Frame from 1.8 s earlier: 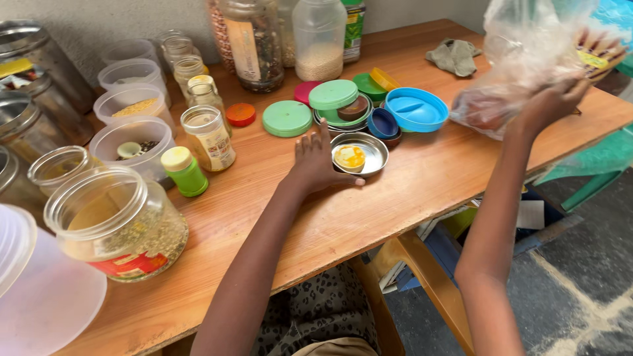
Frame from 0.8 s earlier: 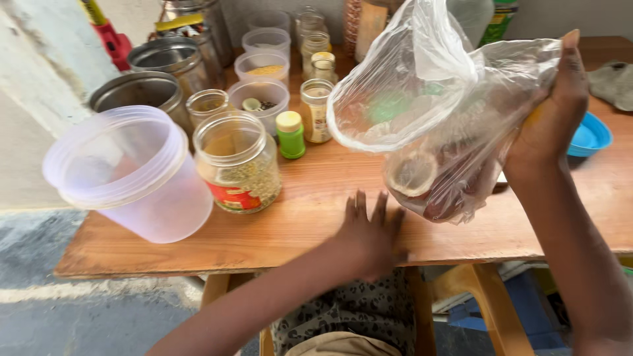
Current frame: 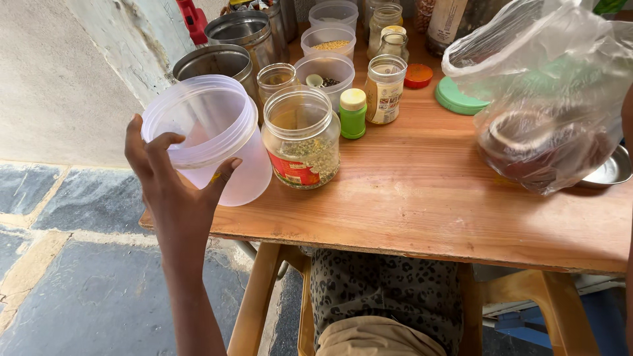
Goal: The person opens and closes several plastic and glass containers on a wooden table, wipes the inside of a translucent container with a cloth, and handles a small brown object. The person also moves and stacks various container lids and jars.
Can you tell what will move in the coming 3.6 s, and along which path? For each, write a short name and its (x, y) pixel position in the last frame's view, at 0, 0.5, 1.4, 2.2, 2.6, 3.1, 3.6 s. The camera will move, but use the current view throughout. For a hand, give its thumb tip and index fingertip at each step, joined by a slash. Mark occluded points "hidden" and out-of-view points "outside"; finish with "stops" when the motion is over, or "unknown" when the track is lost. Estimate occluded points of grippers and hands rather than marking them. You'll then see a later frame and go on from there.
clear plastic bag of coconut halves: (549, 104) (554, 95) (554, 95) (586, 88) (605, 104) (591, 102) (597, 100)
large translucent lilac container: (210, 140) (113, 174) (419, 144) (451, 108) stops
wide jar with red label: (301, 138) (294, 139) (249, 156) stops
left hand: (242, 158)/(182, 137) (154, 190)/(83, 199) (432, 176)/(401, 120) (466, 81)/(453, 26) outside (596, 83)/(608, 64) (565, 115)/(550, 116)
right hand: (618, 38)/(605, 52) (289, 180)/(284, 122) (487, 139)/(524, 63) outside outside outside outside

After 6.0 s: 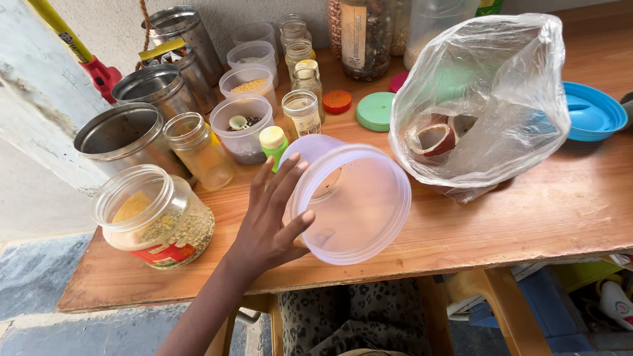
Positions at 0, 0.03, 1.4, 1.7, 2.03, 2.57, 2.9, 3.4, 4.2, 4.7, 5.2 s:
large translucent lilac container: (344, 198) (341, 205) (349, 208) (363, 216) (367, 204) (347, 202) (330, 213) (273, 229) (276, 204) (295, 210) (265, 187)
olive-grey cloth: (630, 107) (630, 108) (344, 219) (344, 220) (340, 222) (295, 191) (300, 230) (348, 255) (257, 215) (273, 229) (410, 209)
left hand: (331, 236)/(311, 208) (328, 240)/(310, 215) (326, 290)/(262, 191) (271, 215)/(283, 135) (296, 189)/(292, 138) (261, 176)/(278, 144) (266, 195)/(251, 150) (180, 209)/(217, 160) (200, 204)/(216, 155) (237, 219)/(228, 158) (228, 221)/(184, 162)

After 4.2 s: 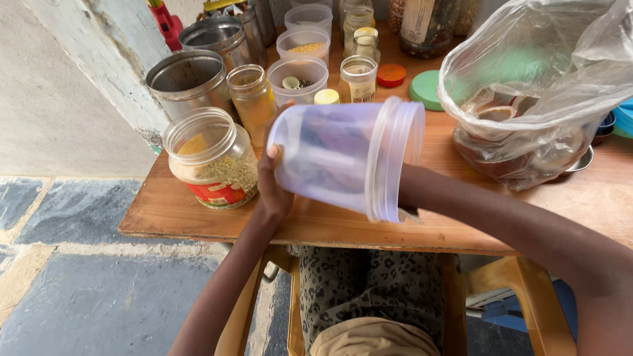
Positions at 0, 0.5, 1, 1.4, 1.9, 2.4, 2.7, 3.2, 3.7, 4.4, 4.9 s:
large translucent lilac container: (346, 158) (364, 166) (345, 137) (349, 118) (423, 158) (443, 127) (422, 122) (389, 115) (386, 94) (412, 114) (409, 130)
olive-grey cloth: (341, 158) (351, 176) (473, 185) (458, 174) (392, 164) (431, 135) (394, 122) (455, 187) (390, 86) (372, 127) (389, 157)
left hand: (276, 148)/(288, 107) (312, 165)/(302, 110) (309, 162)/(271, 103) (290, 111)/(283, 65) (354, 121)/(360, 78) (411, 128)/(383, 51) (365, 89)/(366, 54) (354, 102)/(334, 50) (306, 110)/(303, 55) (323, 116)/(320, 66) (340, 132)/(301, 79)
right hand: (354, 187)/(339, 168) (340, 178)/(325, 145) (467, 174)/(426, 165) (452, 138)/(433, 135) (400, 156)/(381, 151) (412, 143)/(386, 134) (404, 132)/(382, 112) (432, 167)/(400, 157) (410, 130)/(417, 96) (378, 168)/(363, 136) (375, 144)/(358, 112)

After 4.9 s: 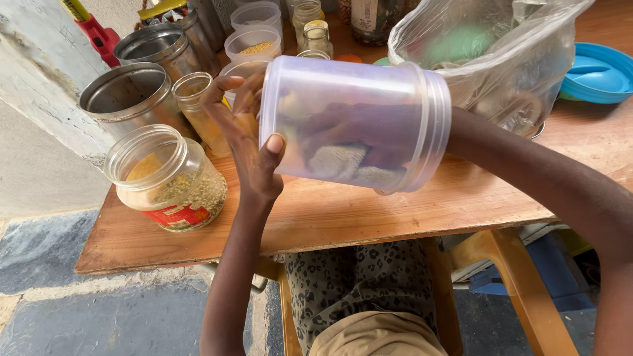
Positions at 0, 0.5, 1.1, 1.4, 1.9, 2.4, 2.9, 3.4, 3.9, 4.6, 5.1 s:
large translucent lilac container: (354, 124) (303, 99) (326, 250) (353, 253) (366, 185) (380, 151) (376, 158) (376, 146) (289, 84) (327, 72) (324, 111)
olive-grey cloth: (341, 153) (576, 146) (512, 241) (512, 247) (570, 255) (345, 163) (317, 143) (386, 176) (583, 107) (415, 137) (389, 126)
left hand: (278, 139)/(233, 85) (222, 140)/(180, 82) (219, 176)/(281, 110) (246, 195)/(320, 130) (244, 162)/(288, 93) (306, 158)/(308, 82) (286, 151)/(300, 86) (324, 178)/(304, 96) (301, 144)/(216, 87) (283, 152)/(234, 94) (349, 144)/(315, 97)
right hand: (324, 143)/(302, 111) (618, 102)/(553, 81) (530, 233)/(499, 223) (522, 243)/(487, 225) (516, 237)/(505, 212) (354, 180)/(334, 135) (362, 174)/(327, 137) (427, 178)/(381, 160) (587, 138)/(538, 113) (425, 93)/(400, 55) (429, 87)/(366, 71)

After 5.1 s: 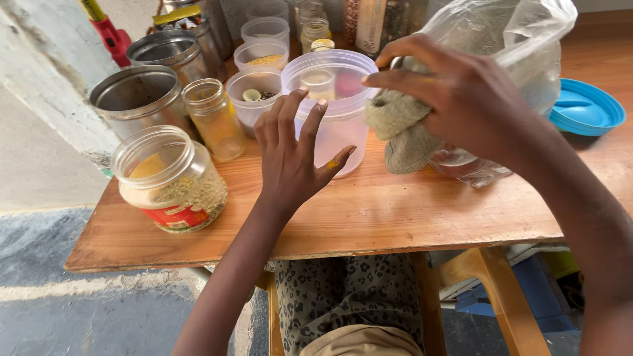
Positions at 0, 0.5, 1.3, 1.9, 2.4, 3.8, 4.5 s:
clear plastic bag of coconut halves: (504, 64) (504, 64) (504, 154) (491, 121) (487, 87) stops
olive-grey cloth: (405, 121) outside (602, 157) stops
brown dried coconut half: hidden hidden (451, 138) (491, 73) (332, 26) (293, 19) (326, 18)
left hand: (351, 146)/(322, 99) (416, 154)/(421, 92) (448, 188)/(458, 175) (427, 153)/(437, 133) (435, 153)/(433, 132) (280, 33)/outside (307, 36)/(289, 24)
right hand: (431, 93)/(373, 75) outside (466, 135)/(456, 132) (470, 22)/(468, 38) (341, 63)/(310, 12) (294, 8)/outside outside

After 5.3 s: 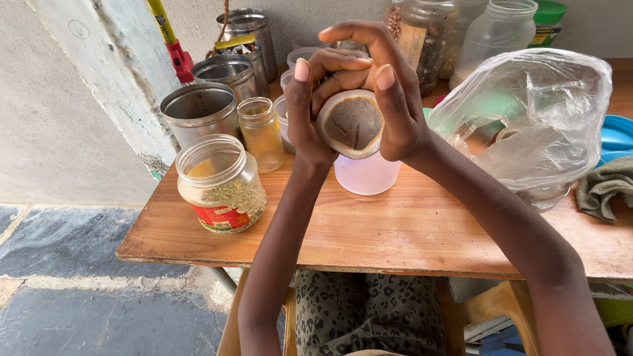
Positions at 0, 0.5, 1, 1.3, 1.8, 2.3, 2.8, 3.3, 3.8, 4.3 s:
brown dried coconut half: (352, 123) (342, 121) (339, 120) (357, 120) (345, 135) (362, 126) (380, 67) (415, 4) (400, 19) (392, 24)
left hand: (293, 67)/(356, 74) (249, 69)/(332, 65) (254, 93)/(297, 26) (307, 124)/(355, 36) (269, 84)/(369, 75) (314, 106)/(385, 83) (343, 19)/(404, 18) outside outside outside
right hand: (389, 74)/(335, 39) (351, 131)/(314, 56) (395, 73)/outside (388, 42)/(304, 41) (359, 86)/(318, 99) (412, 82)/(316, 100) outside/(345, 23) outside outside outside

